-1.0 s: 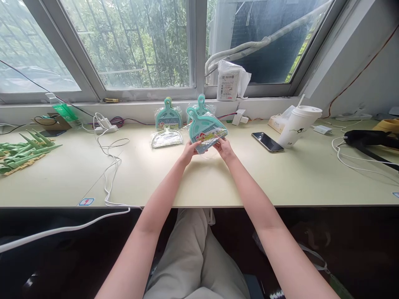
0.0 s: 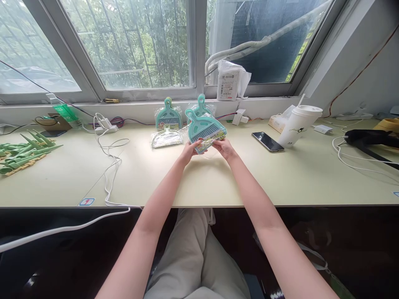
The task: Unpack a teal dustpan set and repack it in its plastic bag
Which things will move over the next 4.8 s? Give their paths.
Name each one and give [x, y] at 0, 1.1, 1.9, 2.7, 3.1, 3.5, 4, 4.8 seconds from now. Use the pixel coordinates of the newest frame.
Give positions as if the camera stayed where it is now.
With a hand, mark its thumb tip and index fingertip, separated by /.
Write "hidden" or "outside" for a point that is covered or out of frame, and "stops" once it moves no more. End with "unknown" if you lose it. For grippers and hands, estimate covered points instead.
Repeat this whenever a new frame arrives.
teal dustpan set in plastic bag: [206, 132] [205, 133] [200, 135] [196, 137] [195, 138] [197, 138] [200, 138] [202, 139]
left hand: [202, 141]/[202, 140] [202, 142]/[200, 140] [194, 142]/[192, 139] [186, 143]/[187, 140] [187, 144]/[188, 142] [190, 145]/[192, 142] [195, 149]/[196, 147] [196, 150]/[196, 148]
right hand: [211, 140]/[214, 135] [208, 141]/[213, 137] [215, 135]/[213, 139] [209, 141]/[206, 133] [208, 141]/[207, 138] [213, 138]/[210, 139] [214, 138]/[213, 138] [215, 141]/[217, 133]

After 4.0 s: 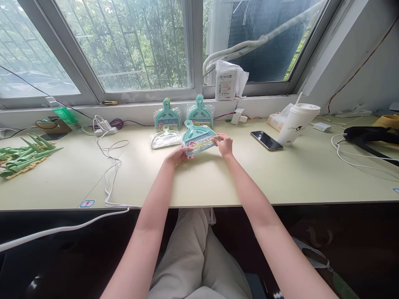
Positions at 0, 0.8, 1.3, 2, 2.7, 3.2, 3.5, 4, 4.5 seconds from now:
teal dustpan set in plastic bag: [199, 139] [201, 139] [201, 140] [202, 139] [206, 135] [205, 135] [203, 135] [199, 136] [199, 135]
left hand: [194, 149]/[195, 147] [195, 151]/[195, 148] [196, 151]/[196, 147] [197, 150]/[196, 144] [195, 137]/[192, 129] [197, 143]/[193, 132] [193, 142]/[186, 133] [195, 143]/[191, 140] [197, 145]/[188, 139]

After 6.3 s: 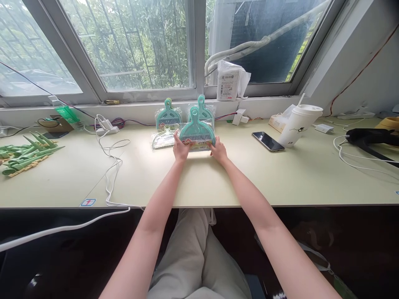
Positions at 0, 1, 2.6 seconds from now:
left hand: [194, 142]/[179, 130] [192, 141]/[189, 136] [186, 145]/[186, 139]
right hand: [208, 142]/[210, 141] [217, 139]/[216, 140] [217, 144]/[215, 140]

